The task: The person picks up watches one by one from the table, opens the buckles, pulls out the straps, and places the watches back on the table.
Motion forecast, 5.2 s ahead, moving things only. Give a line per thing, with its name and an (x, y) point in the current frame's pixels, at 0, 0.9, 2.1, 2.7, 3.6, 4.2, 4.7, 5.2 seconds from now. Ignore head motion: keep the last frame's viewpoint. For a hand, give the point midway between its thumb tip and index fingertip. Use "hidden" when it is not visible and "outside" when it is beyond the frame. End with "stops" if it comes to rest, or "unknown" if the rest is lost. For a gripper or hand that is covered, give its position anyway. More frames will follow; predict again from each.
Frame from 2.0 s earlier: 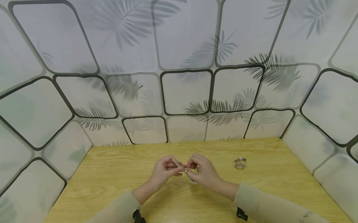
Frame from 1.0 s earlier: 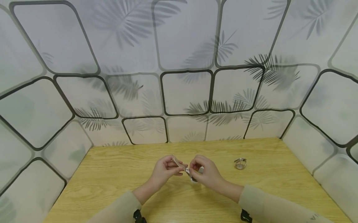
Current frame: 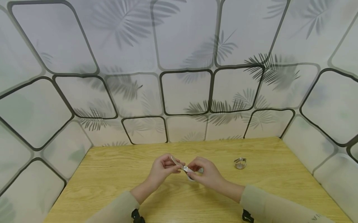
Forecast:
white-strap wristwatch: (187, 171) (187, 172) (187, 173) (186, 173) (185, 172) (185, 170) (182, 168) (177, 163)
left hand: (180, 165) (180, 165) (182, 165) (182, 166) (179, 164) (177, 161) (172, 158) (165, 154)
right hand: (186, 171) (186, 171) (186, 168) (186, 167) (189, 163) (191, 158) (190, 154) (186, 151)

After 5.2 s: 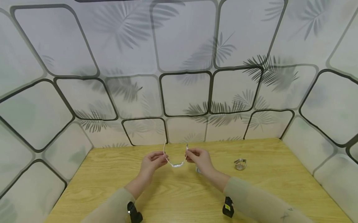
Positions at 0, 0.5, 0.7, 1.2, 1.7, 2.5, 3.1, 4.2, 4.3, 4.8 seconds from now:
white-strap wristwatch: (177, 164) (170, 162) (167, 162) (165, 163) (166, 164) (166, 164) (165, 162) stops
left hand: (165, 155) (160, 154) (158, 154) (156, 156) (156, 158) (157, 157) (157, 156) (154, 154) (154, 153) (158, 151)
right hand: (186, 152) (181, 152) (178, 152) (175, 153) (174, 155) (172, 157) (170, 156) (171, 154) (172, 153) (175, 150)

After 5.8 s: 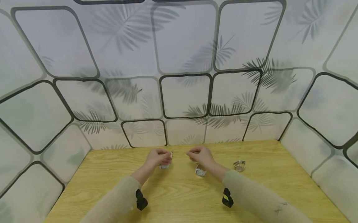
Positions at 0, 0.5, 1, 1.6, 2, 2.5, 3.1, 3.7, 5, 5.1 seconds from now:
left hand: (171, 153) (177, 155) (184, 158) (190, 161) (192, 164) (194, 167) (196, 167) (197, 168) (194, 170) (194, 169)
right hand: (188, 153) (194, 156) (201, 161) (206, 165) (208, 169) (208, 169) (207, 169) (206, 168) (202, 167) (201, 167)

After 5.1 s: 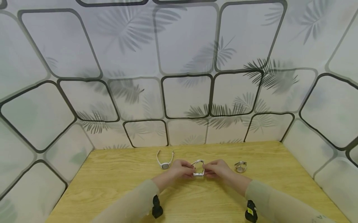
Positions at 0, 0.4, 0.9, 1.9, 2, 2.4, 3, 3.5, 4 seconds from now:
white-strap wristwatch: (199, 168) (196, 167) (194, 167) (191, 169) (191, 169) (190, 171) (189, 173) (189, 174) (190, 176)
left hand: (195, 170) (192, 168) (189, 168) (187, 171) (187, 171) (186, 173) (185, 174) (186, 172) (187, 171)
right hand: (202, 168) (200, 166) (197, 164) (195, 167) (195, 167) (195, 170) (194, 172) stops

